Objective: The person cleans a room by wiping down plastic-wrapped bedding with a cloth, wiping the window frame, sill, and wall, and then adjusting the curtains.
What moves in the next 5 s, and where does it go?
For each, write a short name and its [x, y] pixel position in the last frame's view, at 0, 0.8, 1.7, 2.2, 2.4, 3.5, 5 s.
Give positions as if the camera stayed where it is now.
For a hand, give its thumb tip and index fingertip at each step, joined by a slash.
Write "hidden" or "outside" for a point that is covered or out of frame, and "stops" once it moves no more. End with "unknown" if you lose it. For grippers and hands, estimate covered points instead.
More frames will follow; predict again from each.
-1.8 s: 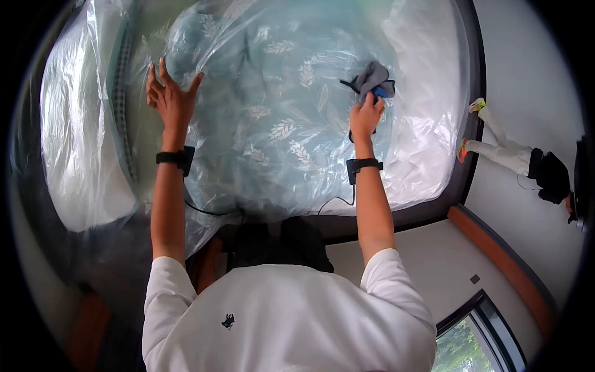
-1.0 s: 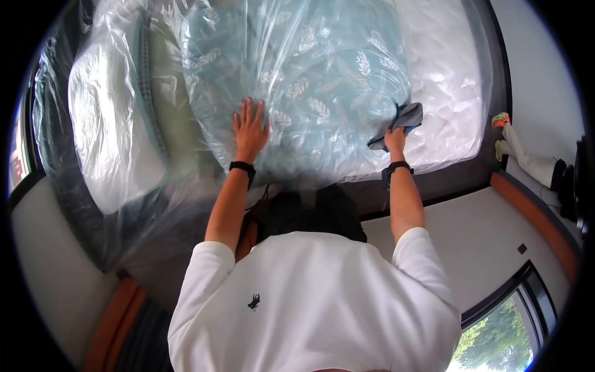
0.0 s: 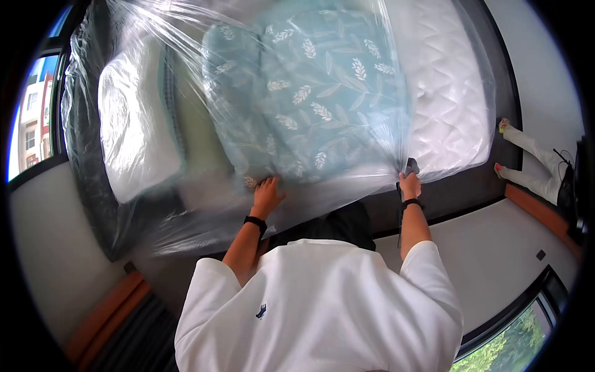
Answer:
blue and gray cleaning cloth: [411, 167] [399, 199] [395, 172] [414, 186] [424, 186] [421, 171] [408, 48]
clear plastic bed cover: [288, 93] [318, 131] [343, 142] [353, 149] [357, 148] [375, 138] [298, 81]
left hand: [283, 190]/[276, 179] [309, 193]/[306, 190] [338, 175]/[334, 174] [349, 183]/[344, 184] [354, 185]/[347, 185] [371, 167]/[366, 169] [376, 94]/[365, 90]
right hand: [402, 171]/[408, 176] [406, 191]/[409, 198] [394, 160]/[398, 162] [412, 178]/[414, 178] [422, 178]/[424, 177] [420, 158]/[424, 157] [398, 57]/[400, 48]

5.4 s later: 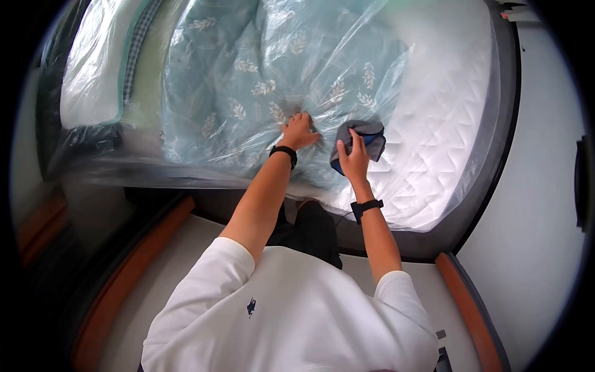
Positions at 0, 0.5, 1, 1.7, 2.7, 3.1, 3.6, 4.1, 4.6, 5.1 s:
blue and gray cleaning cloth: [363, 139] [322, 56] [333, 130] [355, 85] [278, 159] [236, 177] [266, 197] [290, 208] [276, 178] [278, 263]
left hand: [315, 135]/[308, 121] [253, 170]/[250, 170] [250, 116]/[251, 108] [304, 88]/[281, 93] [227, 151]/[243, 145] [235, 211]/[239, 213] [250, 218]/[254, 219] [262, 215]/[259, 199] [241, 197]/[247, 182] [258, 267]/[265, 262]
right hand: [339, 141]/[349, 129] [303, 70]/[306, 53] [343, 119]/[357, 123] [359, 75]/[369, 68] [266, 190]/[254, 180] [272, 188]/[270, 181] [280, 208]/[315, 187] [301, 215]/[320, 210] [244, 183]/[271, 175] [275, 290]/[283, 288]

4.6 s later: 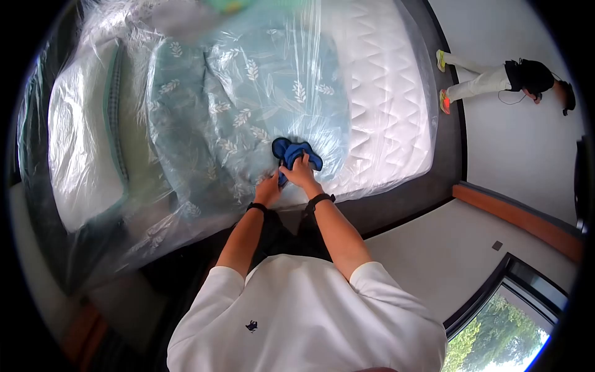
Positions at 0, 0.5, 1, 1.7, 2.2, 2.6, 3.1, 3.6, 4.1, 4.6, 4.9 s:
blue and gray cleaning cloth: [296, 155] [332, 221] [379, 356] outside [377, 367] outside outside outside [371, 368] [407, 353] [401, 357]
left hand: [275, 186]/[273, 173] [316, 241]/[319, 235] [373, 358]/[377, 356] outside [379, 364]/[381, 364] outside outside outside outside/[369, 371] [399, 356]/[402, 357] [399, 352]/[401, 356]
right hand: [274, 169]/[291, 157] [343, 238]/[347, 237] [374, 358]/[378, 358] outside [372, 370]/[372, 371] outside outside outside outside [405, 358]/[403, 358] [402, 358]/[400, 359]

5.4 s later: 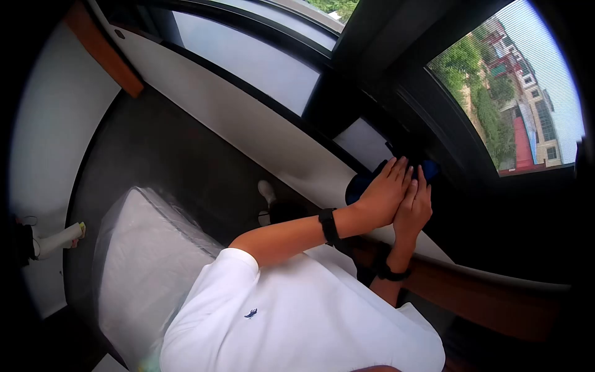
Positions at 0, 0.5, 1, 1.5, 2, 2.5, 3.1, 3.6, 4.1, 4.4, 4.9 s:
blue and gray cleaning cloth: [400, 175] [334, 86] [342, 55] [291, 51] [165, 27] [141, 22] [246, 31] [225, 32] [136, 11] [121, 15] [126, 23]
left hand: [398, 196]/[406, 170] [318, 119]/[328, 95] [316, 103]/[332, 63] [263, 78]/[284, 38] [148, 33]/[161, 24] [137, 23]/[142, 18] [238, 42]/[249, 29] [205, 45]/[207, 43] [132, 14]/[136, 10] [115, 19]/[118, 16] [133, 10]/[140, 5]
right hand: [417, 179]/[420, 165] [324, 94]/[325, 88] [332, 55]/[332, 54] [311, 41]/[320, 46] [179, 11]/[192, 10] [144, 12]/[146, 10] [247, 29]/[257, 27] [228, 30]/[236, 45] [138, 2]/[145, 3] [116, 18]/[123, 16] [121, 43]/[129, 39]

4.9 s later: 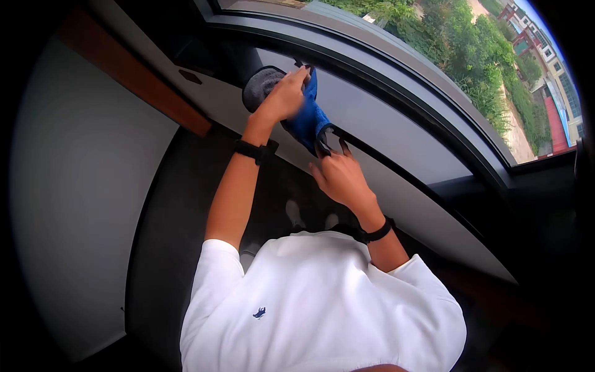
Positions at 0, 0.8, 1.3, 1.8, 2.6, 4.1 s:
blue and gray cleaning cloth: [296, 107] [487, 217] [476, 178] [415, 129] [286, 46] [490, 167]
left hand: [298, 80]/[306, 71] [495, 224]/[500, 228] [473, 188]/[486, 177] [390, 120]/[400, 102] [278, 32]/[271, 12] [489, 188]/[492, 161]
right hand: [315, 157]/[320, 146] [467, 231]/[494, 232] [486, 181]/[503, 173] [451, 129]/[453, 146] [274, 70]/[290, 57] [465, 177]/[482, 177]

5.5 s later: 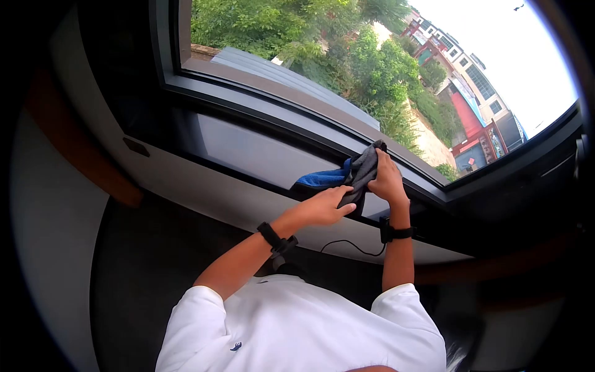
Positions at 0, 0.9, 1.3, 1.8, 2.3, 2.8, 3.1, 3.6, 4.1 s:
blue and gray cleaning cloth: [349, 174] [281, 167] [334, 182] [190, 128] [137, 122] [149, 136] [139, 143] [138, 105] [131, 105]
left hand: [354, 213]/[351, 188] [266, 202]/[275, 157] [316, 213]/[332, 188] [175, 164]/[178, 114] [145, 116]/[140, 103] [149, 137]/[140, 127] [134, 149]/[130, 142] [138, 120]/[137, 113] [134, 121]/[134, 109]
right hand: [372, 177]/[378, 148] [300, 209]/[311, 183] [352, 201]/[376, 192] [207, 154]/[232, 139] [127, 153]/[135, 125] [172, 162]/[175, 121] [165, 135]/[156, 128] [151, 81]/[153, 78] [143, 91]/[145, 81]

